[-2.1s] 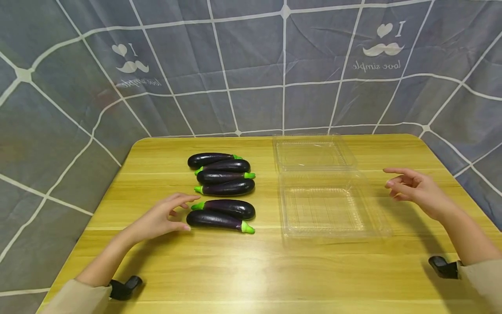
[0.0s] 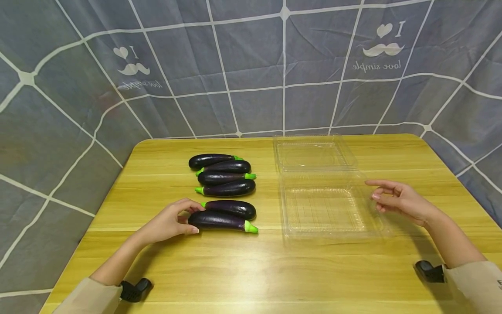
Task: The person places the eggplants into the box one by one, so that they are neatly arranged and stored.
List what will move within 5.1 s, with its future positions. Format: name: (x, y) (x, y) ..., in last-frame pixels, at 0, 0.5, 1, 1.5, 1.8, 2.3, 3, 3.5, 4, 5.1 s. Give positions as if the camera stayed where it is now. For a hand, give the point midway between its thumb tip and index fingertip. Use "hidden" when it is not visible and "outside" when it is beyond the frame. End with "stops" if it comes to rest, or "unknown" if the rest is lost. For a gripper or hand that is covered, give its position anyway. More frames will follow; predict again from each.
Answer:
dark purple eggplant with green stem: (220, 221) (220, 214) (225, 210) (232, 207) (237, 205) (247, 201) (264, 199) (272, 199) (286, 194) (317, 201)
left hand: (199, 221) (197, 215) (202, 212) (209, 208) (213, 205) (224, 202) (242, 200) (250, 199) (264, 195) (295, 201)

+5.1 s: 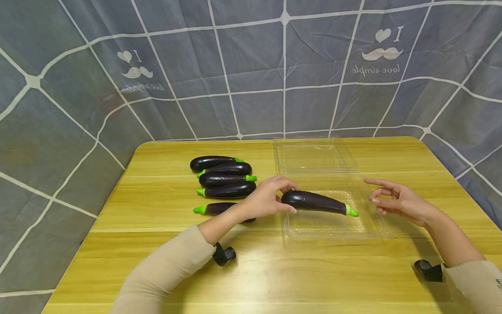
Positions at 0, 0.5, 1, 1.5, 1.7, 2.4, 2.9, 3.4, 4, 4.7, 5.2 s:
dark purple eggplant with green stem: (318, 202) (329, 215) (329, 220) (331, 222) (331, 222) (326, 226) stops
left hand: (296, 202) (308, 213) (312, 218) (313, 223) (313, 223) (312, 220) (296, 207) (261, 201) (210, 198) (197, 209) (202, 209)

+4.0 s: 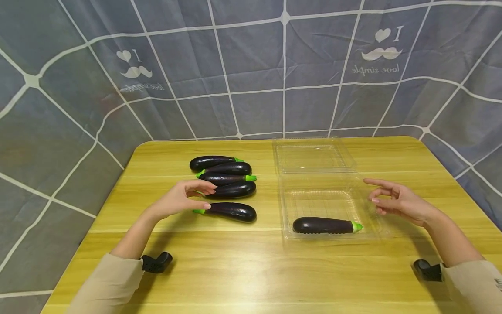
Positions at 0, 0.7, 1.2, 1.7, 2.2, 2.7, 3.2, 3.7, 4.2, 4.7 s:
dark purple eggplant with green stem: (227, 209) (227, 209) (227, 209) (227, 210) (227, 209) (227, 210) (229, 208) (231, 207) (237, 201) (246, 198)
left hand: (210, 198) (197, 209) (202, 209) (203, 211) (204, 211) (204, 212) (205, 210) (207, 208) (212, 204) (220, 201)

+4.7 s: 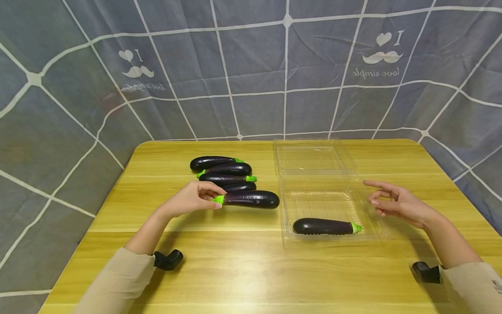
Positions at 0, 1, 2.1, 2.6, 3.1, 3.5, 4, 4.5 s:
dark purple eggplant with green stem: (248, 199) (270, 198) (299, 202) (308, 205) (318, 207) (319, 208) (324, 210) (326, 210)
left hand: (220, 201) (242, 200) (272, 203) (283, 204) (293, 206) (297, 207) (303, 209) (305, 211)

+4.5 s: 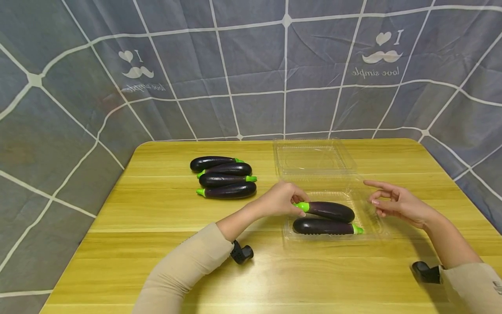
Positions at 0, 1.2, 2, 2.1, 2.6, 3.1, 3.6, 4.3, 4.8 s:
left hand: (305, 211) (287, 193) (226, 185) (220, 185) (199, 192) (200, 194) (204, 197) (206, 200) (208, 200)

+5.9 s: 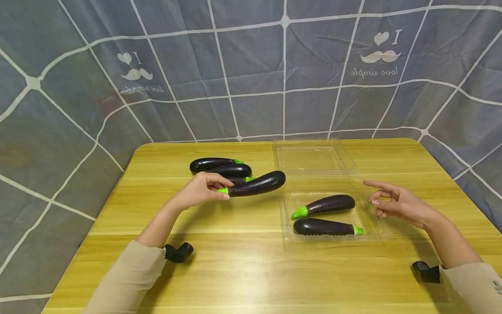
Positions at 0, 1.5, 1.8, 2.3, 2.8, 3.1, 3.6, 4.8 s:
dark purple eggplant with green stem: (254, 186) (289, 191) (294, 192) (299, 193) (304, 193) (309, 195) (317, 194) (322, 193)
left hand: (228, 193) (263, 193) (270, 193) (277, 193) (285, 193) (290, 193) (298, 193) (298, 189)

